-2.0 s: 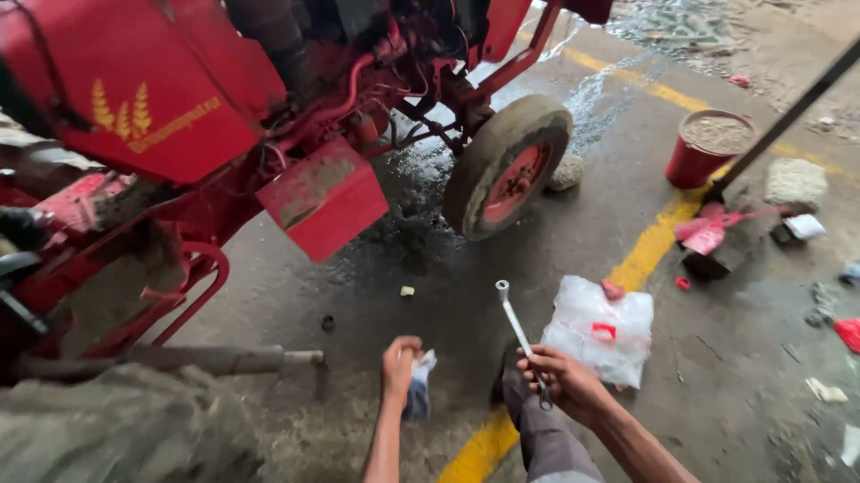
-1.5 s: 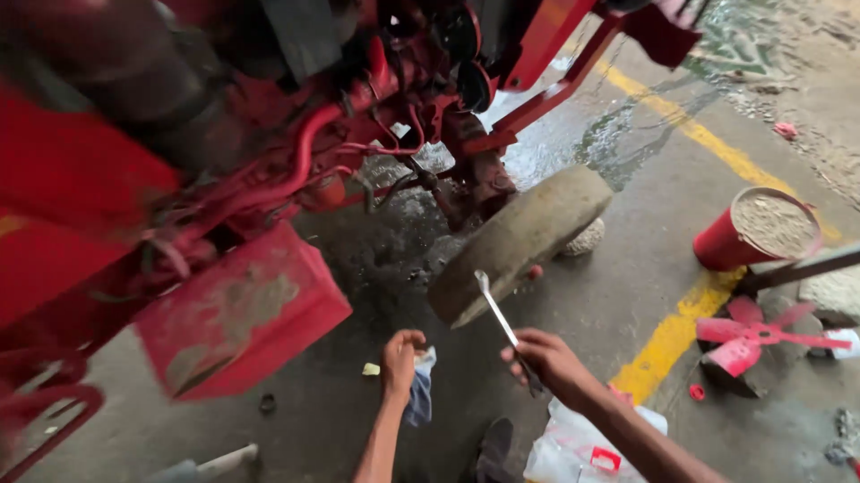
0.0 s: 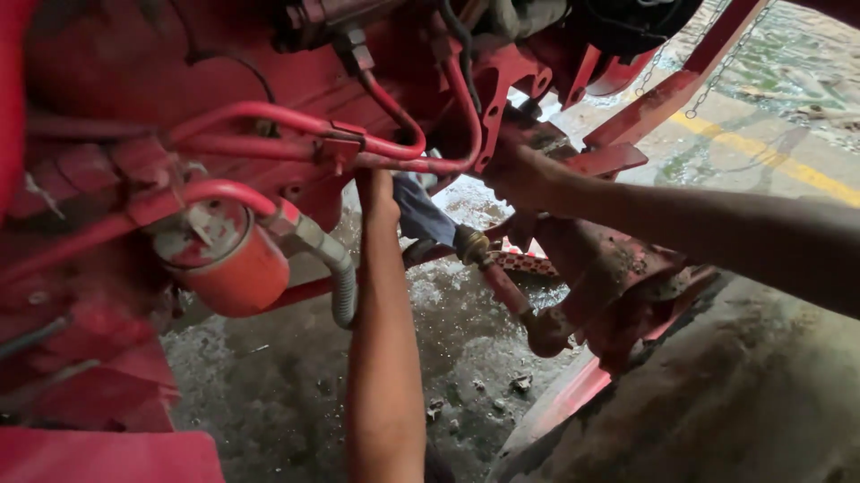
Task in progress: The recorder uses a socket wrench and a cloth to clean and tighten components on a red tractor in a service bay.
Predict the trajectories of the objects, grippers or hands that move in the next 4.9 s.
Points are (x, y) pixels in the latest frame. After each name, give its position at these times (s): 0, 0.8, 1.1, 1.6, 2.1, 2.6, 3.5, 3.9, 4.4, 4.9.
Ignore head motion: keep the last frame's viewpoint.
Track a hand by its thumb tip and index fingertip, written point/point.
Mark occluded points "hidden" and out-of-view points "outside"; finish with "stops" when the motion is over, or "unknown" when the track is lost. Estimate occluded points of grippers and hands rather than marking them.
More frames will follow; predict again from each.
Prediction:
silver ring wrench: hidden hidden hidden hidden (475, 206) (478, 200) (486, 200) (481, 194) (467, 192) (446, 193)
blue and white cloth: (421, 209) (417, 208) (422, 211) (427, 211) (434, 214) (440, 218) (456, 222) (454, 214) (433, 210) (414, 207)
left hand: (372, 150)/(369, 146) (371, 164)/(380, 162) (373, 168)/(381, 164) (384, 156)/(385, 153) (387, 221)/(381, 216) (426, 152)/(416, 149) (445, 170)/(436, 167) (439, 158)/(436, 160) (397, 152)/(405, 152) (358, 168)/(359, 156)
right hand: (492, 190)/(489, 190) (438, 207)/(430, 212) (437, 197)/(434, 206) (468, 215)/(471, 207) (483, 224)/(509, 155) (483, 213)/(502, 169) (492, 211)/(512, 173) (486, 207)/(507, 171) (484, 225)/(471, 211) (461, 206)/(447, 197)

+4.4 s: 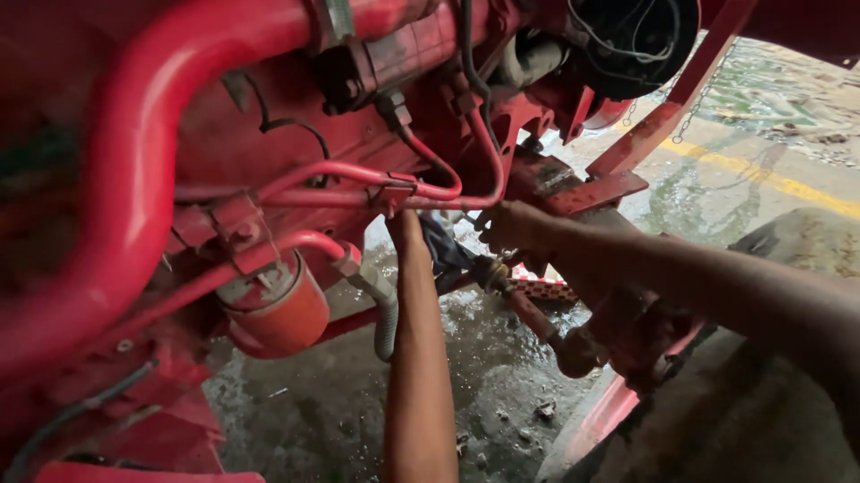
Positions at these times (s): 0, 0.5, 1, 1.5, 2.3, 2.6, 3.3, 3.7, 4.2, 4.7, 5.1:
silver ring wrench: (474, 223) (454, 224) (453, 237) (457, 240) (462, 245) (462, 244) (469, 246) (472, 246) (476, 247) (595, 267) (774, 296)
blue and white cloth: (442, 241) (425, 239) (421, 240) (426, 243) (428, 243) (429, 242) (433, 244) (434, 248) (436, 249) (444, 290) (522, 359)
left hand: (406, 189)/(413, 188) (370, 206)/(370, 195) (370, 209)/(381, 203) (380, 208)/(386, 207) (374, 208)/(387, 197) (380, 212)/(390, 203) (380, 210)/(397, 213) (374, 218)/(386, 208) (391, 206)/(398, 209) (407, 241)/(409, 239) (563, 377)/(552, 375)
right hand: (493, 253)/(479, 240) (470, 236)/(455, 228) (469, 237)/(453, 223) (452, 277)/(453, 247) (465, 275)/(474, 236) (452, 290)/(492, 272) (462, 285)/(489, 278) (492, 280)/(489, 271) (493, 268)/(493, 252) (613, 239)/(587, 236) outside

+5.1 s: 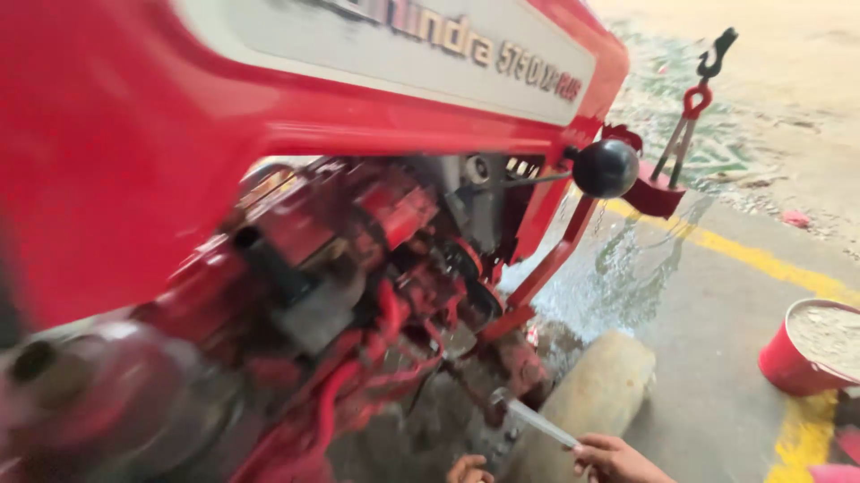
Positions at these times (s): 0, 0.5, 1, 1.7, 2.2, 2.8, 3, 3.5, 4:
silver ring wrench: (548, 428) (577, 469) (650, 437) (522, 286) hidden hidden hidden hidden hidden
blue and white cloth: (463, 448) outside outside (499, 292) (504, 291) (502, 306) (502, 307) (497, 309) (493, 311)
left hand: (479, 456)/(475, 455) outside (549, 477)/(550, 463) (480, 259)/(460, 252) (477, 270)/(457, 258) (477, 290)/(462, 277) (478, 292)/(463, 278) (476, 286)/(454, 273) (469, 286)/(454, 284)
right hand: (579, 455)/(573, 459) outside (655, 443)/(628, 427) (533, 291)/(526, 292) (484, 283)/(476, 288) (471, 277)/(468, 286) (475, 286)/(470, 295) (473, 311)/(462, 305) (493, 329)/(485, 320)

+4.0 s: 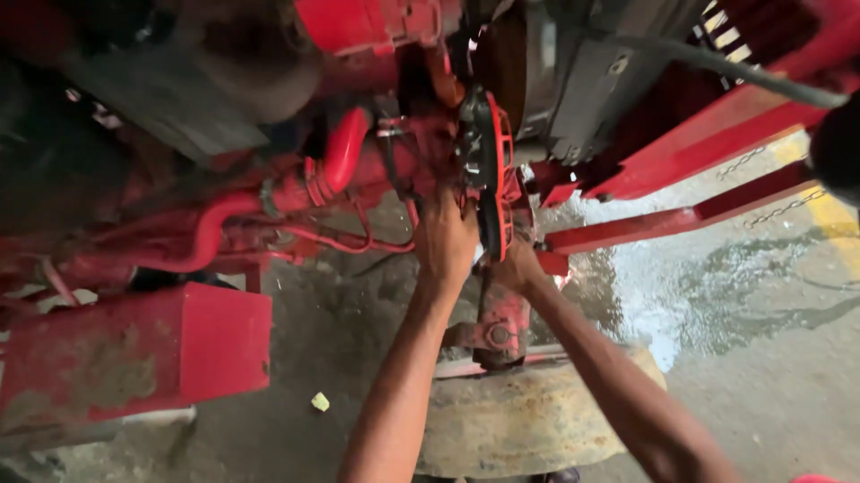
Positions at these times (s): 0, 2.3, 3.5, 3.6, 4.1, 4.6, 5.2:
blue and white cloth: (477, 254) (474, 276) (467, 264) (470, 265) (469, 276) (474, 258) (462, 267)
left hand: (471, 200)/(452, 184) (479, 201)/(416, 178) (473, 193)/(429, 182) (474, 193)/(432, 182) (476, 197)/(424, 178) (490, 193)/(435, 184) (483, 202)/(440, 186)
right hand: (491, 261)/(489, 245) (517, 210)/(502, 211) (491, 261)/(493, 239) (491, 260)/(494, 239) (493, 270)/(492, 242) (503, 251)/(499, 231) (502, 270)/(497, 243)

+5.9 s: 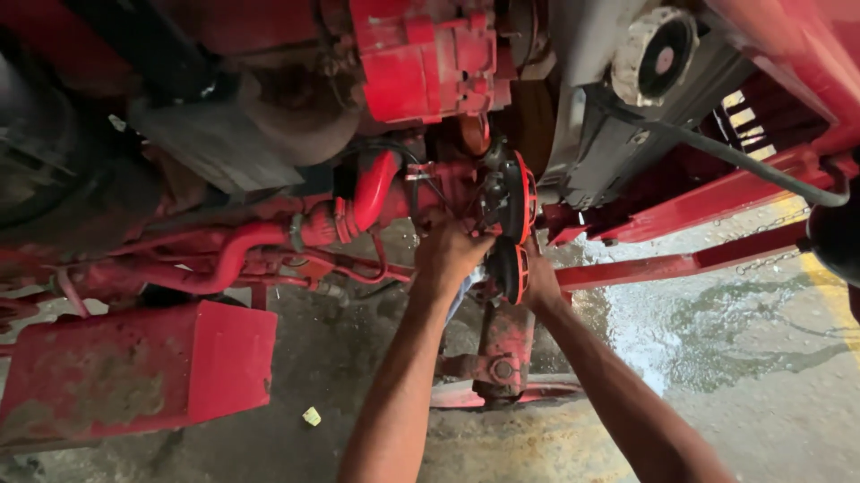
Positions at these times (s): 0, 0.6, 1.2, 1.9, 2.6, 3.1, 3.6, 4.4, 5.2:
blue and white cloth: (462, 290) (470, 287) (471, 283) (455, 273) (354, 205) (404, 228) (371, 191) (378, 198) (378, 206)
left hand: (496, 232)/(480, 229) (498, 234)/(437, 216) (499, 230)/(442, 218) (487, 225)/(450, 212) (434, 174)/(435, 149) (427, 176)/(438, 159) (458, 186)/(469, 176) (455, 176)/(471, 167) (460, 172)/(469, 158)
right hand: (499, 271)/(499, 256) (515, 226)/(507, 238) (502, 242)/(498, 232) (488, 283)/(505, 221) (501, 198)/(499, 203) (506, 186)/(497, 183) (495, 194)/(493, 184) (504, 225)/(510, 219) (506, 229)/(501, 225)

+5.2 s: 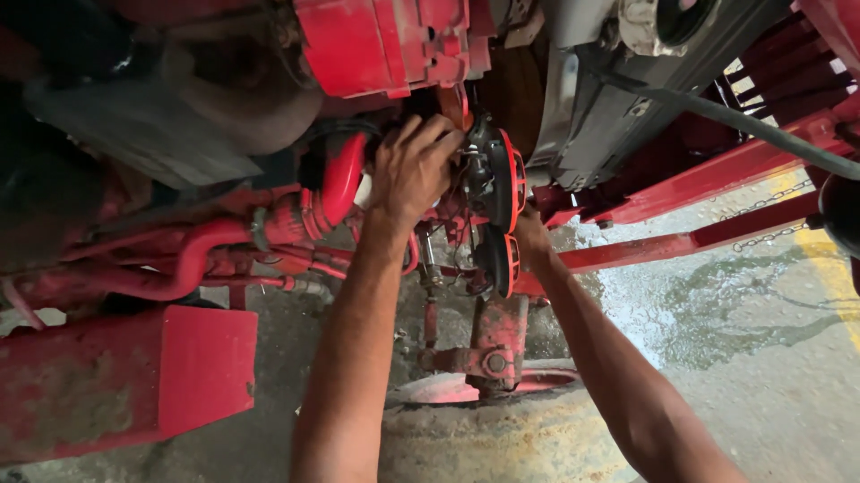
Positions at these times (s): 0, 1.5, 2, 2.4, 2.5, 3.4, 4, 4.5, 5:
right hand: (501, 212)/(495, 207) (493, 192)/(487, 189) (491, 192)/(494, 188) (491, 192)/(490, 189) (486, 198)/(487, 191) (491, 206)/(488, 189) (493, 215)/(488, 207) (499, 214)/(495, 217) (495, 223)/(493, 214)

